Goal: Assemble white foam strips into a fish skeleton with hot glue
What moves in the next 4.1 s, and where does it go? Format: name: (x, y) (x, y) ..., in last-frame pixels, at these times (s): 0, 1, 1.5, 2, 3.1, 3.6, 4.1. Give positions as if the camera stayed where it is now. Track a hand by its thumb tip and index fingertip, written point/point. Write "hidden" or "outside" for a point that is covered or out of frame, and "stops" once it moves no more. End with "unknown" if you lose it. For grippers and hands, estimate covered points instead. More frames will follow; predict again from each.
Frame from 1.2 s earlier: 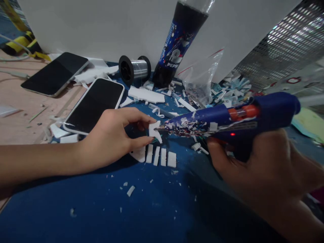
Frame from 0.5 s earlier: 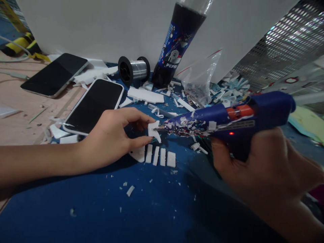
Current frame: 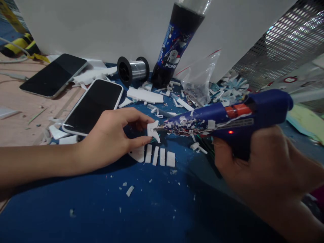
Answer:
blue hot glue gun: (234, 119) (262, 130) (270, 133) (257, 139) (259, 145) (260, 148) (260, 148)
white foam fish tail: (153, 131) (152, 130) (152, 130) (152, 130) (151, 129) (154, 132) (156, 141)
left hand: (151, 137)/(151, 125) (152, 134)/(147, 127) (152, 136)/(150, 125) (152, 134)/(149, 126) (148, 133)/(146, 124) (152, 137)/(151, 126) (152, 145)/(157, 132)

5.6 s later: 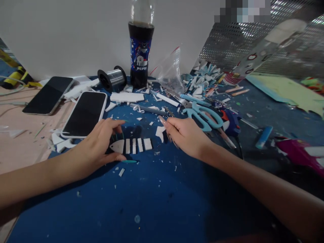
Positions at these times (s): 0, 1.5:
white foam fish tail: (160, 133) (153, 134)
left hand: (124, 151)/(126, 124) (124, 162)/(122, 131)
right hand: (162, 122)/(174, 136) (160, 135)/(158, 125)

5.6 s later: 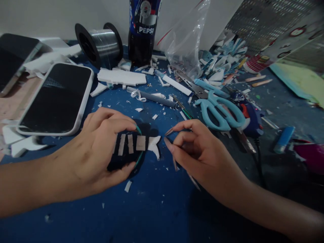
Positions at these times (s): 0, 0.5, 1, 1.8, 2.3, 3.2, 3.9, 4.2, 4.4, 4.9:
right hand: (169, 142)/(172, 135) (161, 159)/(164, 128) (161, 157)/(162, 131) (161, 157)/(163, 131) (162, 157)/(162, 128) (150, 157)/(152, 131) (149, 158)/(153, 133) (143, 162)/(147, 132) (139, 159)/(141, 129) (139, 156)/(142, 131)

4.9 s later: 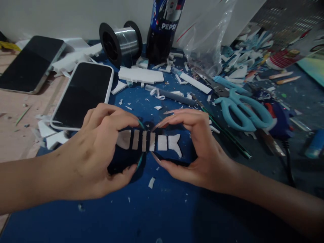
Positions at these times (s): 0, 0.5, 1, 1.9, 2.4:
left hand: (136, 158)/(137, 125) (135, 159)/(139, 124) (136, 160)/(139, 123) (140, 157)/(147, 125) unknown
right hand: (160, 155)/(168, 130) (162, 156)/(167, 131) (164, 157)/(170, 129) (171, 157)/(177, 130) (171, 156)/(176, 129)

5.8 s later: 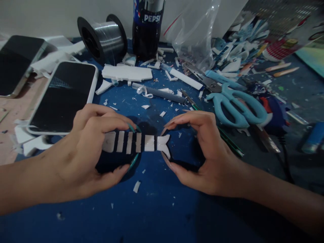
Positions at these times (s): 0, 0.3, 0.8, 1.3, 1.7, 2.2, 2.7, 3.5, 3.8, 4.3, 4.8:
black spool of silver wire: (103, 41) (103, 41) (103, 41) (103, 41) (103, 41) (103, 41) (103, 41) (106, 39) (92, 25) (95, 27) (95, 27)
right hand: (171, 157)/(174, 131) (171, 159)/(173, 130) (170, 158)/(172, 128) (179, 150)/(184, 124) (226, 104)/(207, 117) (229, 108)/(213, 131) (229, 110)/(215, 135) (240, 105)/(220, 132) unknown

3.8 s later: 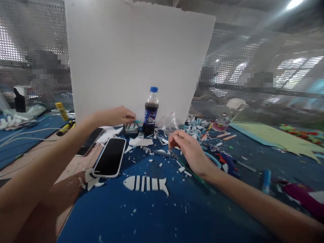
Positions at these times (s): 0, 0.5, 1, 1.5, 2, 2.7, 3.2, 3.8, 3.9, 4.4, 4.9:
left hand: (136, 121)/(133, 126) (125, 84)/(129, 95) (124, 85)/(130, 97) (111, 82)/(119, 92) (110, 78)/(118, 90) (128, 106)/(131, 106) (126, 99)/(132, 104) (129, 100)/(133, 103) (129, 101)/(133, 104) (130, 103)/(133, 104) (130, 105)/(133, 107)
right hand: (172, 132)/(172, 145) (132, 103)/(136, 96) (126, 111)/(128, 118) (127, 123)/(126, 121) (126, 128)/(125, 123) (136, 104)/(132, 105) (125, 120)/(123, 119) (134, 105)/(131, 112) (134, 104)/(131, 112) (134, 105)/(135, 114) (134, 108)/(131, 115)

